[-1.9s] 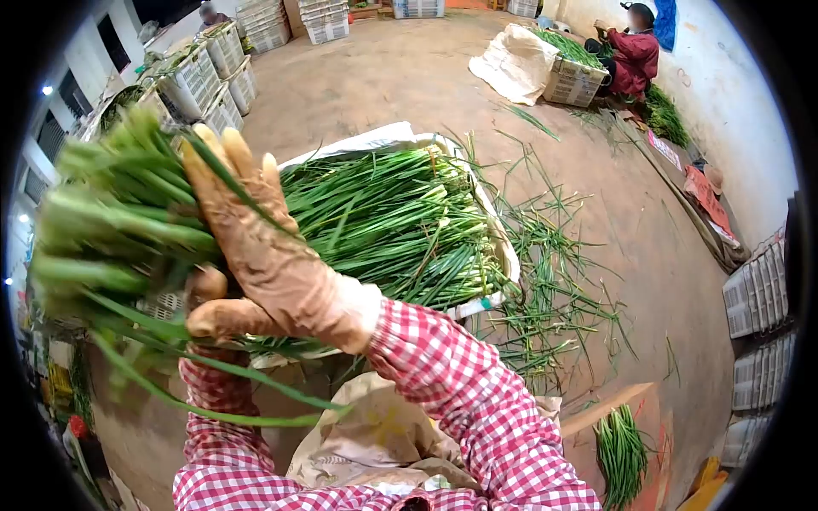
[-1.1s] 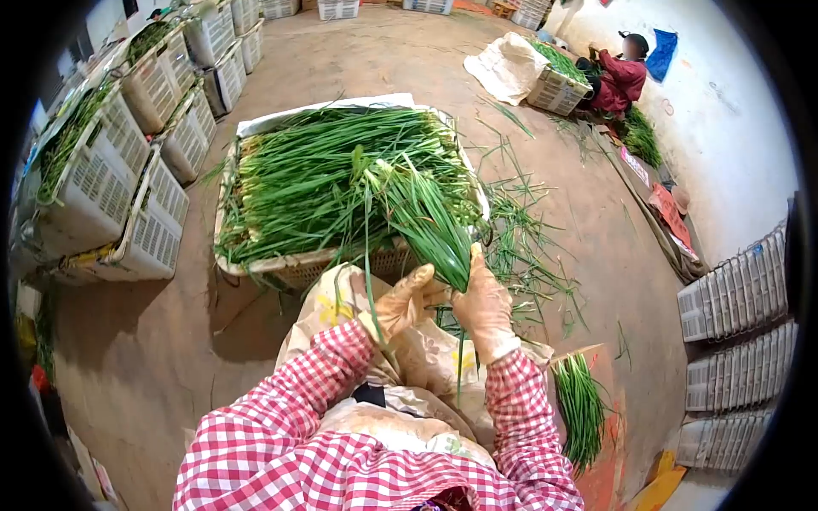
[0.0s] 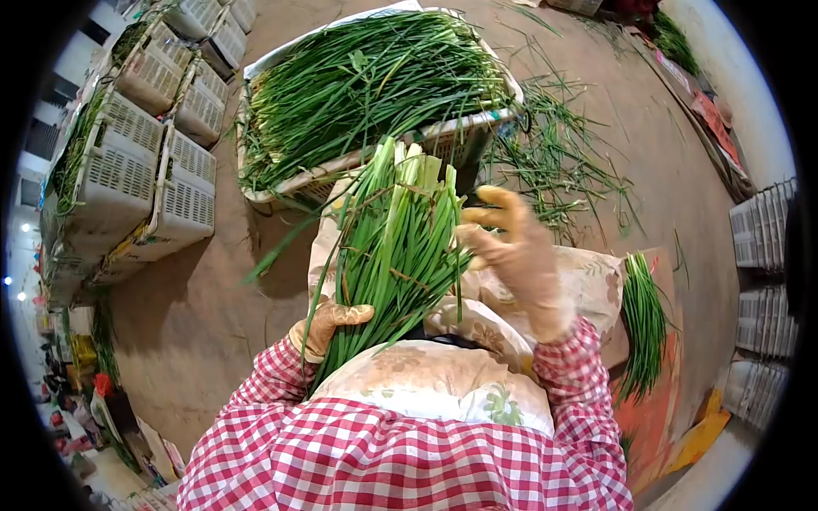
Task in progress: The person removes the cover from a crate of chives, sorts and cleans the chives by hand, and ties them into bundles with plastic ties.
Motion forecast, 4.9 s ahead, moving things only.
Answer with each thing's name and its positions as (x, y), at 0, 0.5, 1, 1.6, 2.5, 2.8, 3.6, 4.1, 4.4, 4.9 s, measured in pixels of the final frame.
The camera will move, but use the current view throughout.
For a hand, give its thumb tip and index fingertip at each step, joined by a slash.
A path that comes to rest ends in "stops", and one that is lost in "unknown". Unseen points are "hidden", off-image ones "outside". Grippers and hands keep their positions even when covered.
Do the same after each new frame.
bunch of green chives: (390, 255) (410, 261) (407, 261) (409, 265) (411, 260) (408, 260) (412, 262) (411, 255) (406, 259) (406, 261)
left hand: (360, 311)/(370, 313) (385, 316)/(388, 288) (366, 296)/(384, 283) (364, 289)/(386, 279) (356, 256)/(397, 255) (338, 263)/(387, 272) (323, 267)/(385, 267) (327, 286)/(381, 272) (320, 271)/(385, 267) (310, 270)/(381, 261)
right hand: (464, 221)/(483, 192) (571, 145)/(565, 142) (578, 174)/(547, 169) (574, 120)/(565, 122) (427, 333)/(447, 344) (595, 297)/(578, 255) (640, 145)/(621, 140) (470, 232)/(480, 220) (471, 234)/(469, 239) (542, 197)/(534, 196)

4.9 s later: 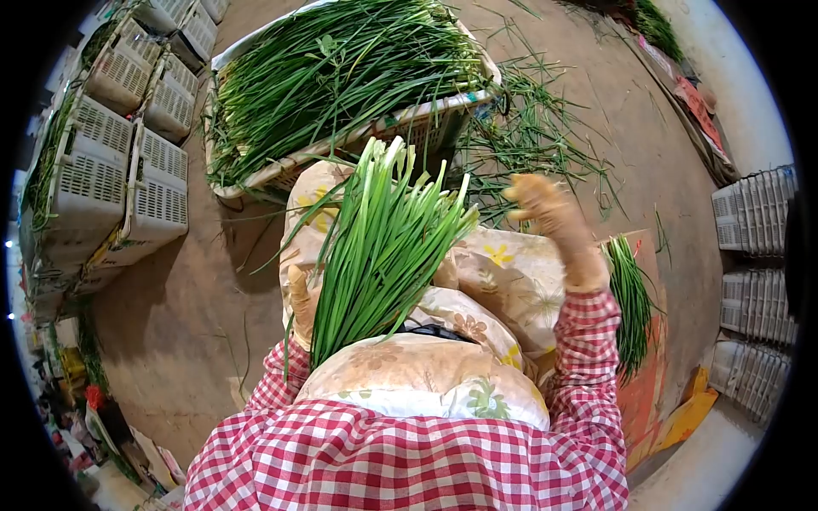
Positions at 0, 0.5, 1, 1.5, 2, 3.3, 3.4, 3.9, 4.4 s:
bunch of green chives: (381, 253) (377, 256) (376, 251) (378, 251) (391, 249) (394, 255) (393, 254) (396, 252) (419, 255)
left hand: (281, 269)/(354, 255) (287, 274)/(352, 258) (281, 274)/(345, 253) (290, 277)/(353, 264) (298, 279)/(362, 265) (301, 279)/(361, 268) (300, 280)/(358, 267) (304, 286)/(362, 271) (388, 320)/(398, 278)
right hand: (524, 183)/(515, 182) (576, 151)/(581, 156) (463, 210)/(458, 195) (432, 262)/(433, 267) (474, 151)/(474, 153) (497, 196)/(496, 192) (538, 153)/(541, 153) (442, 197)/(442, 186) (477, 152)/(488, 166)

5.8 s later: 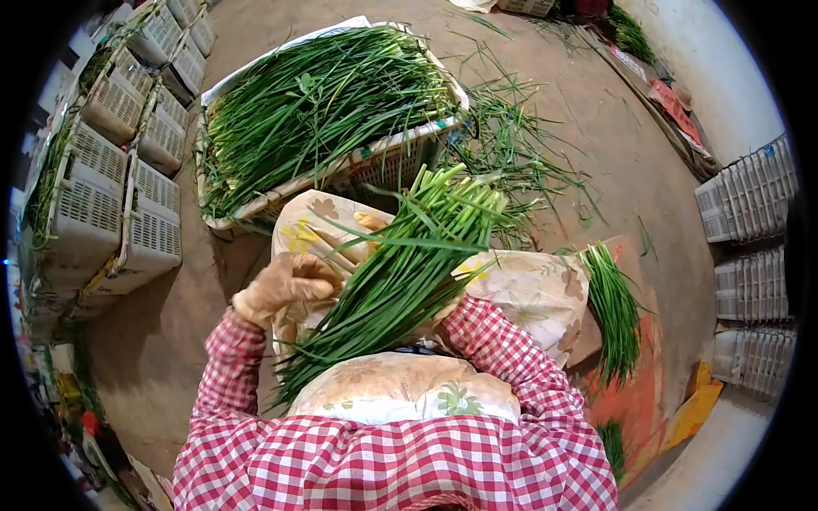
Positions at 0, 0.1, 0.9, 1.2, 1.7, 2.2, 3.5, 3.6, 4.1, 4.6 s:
bunch of green chives: (399, 278) (396, 275) (355, 278) (367, 277) (363, 280) (360, 276) (372, 284) (377, 285) (377, 286) (365, 280)
left hand: (327, 288)/(339, 282) (332, 286)/(357, 253) (323, 324)/(334, 300) (346, 329)/(354, 300) (329, 312)/(346, 291) (325, 309)/(343, 299) (337, 316)/(349, 301) (341, 316)/(348, 298) (306, 306)/(345, 295) (345, 314)/(357, 297)
right hand: (425, 227)/(387, 226) (422, 229)/(386, 229) (434, 255)/(433, 229) (500, 174)/(508, 184) (397, 208)/(415, 208) (457, 175)/(471, 129) (386, 240)/(387, 237) (393, 204)/(393, 209) (434, 190)/(419, 215) (415, 252)/(437, 248)

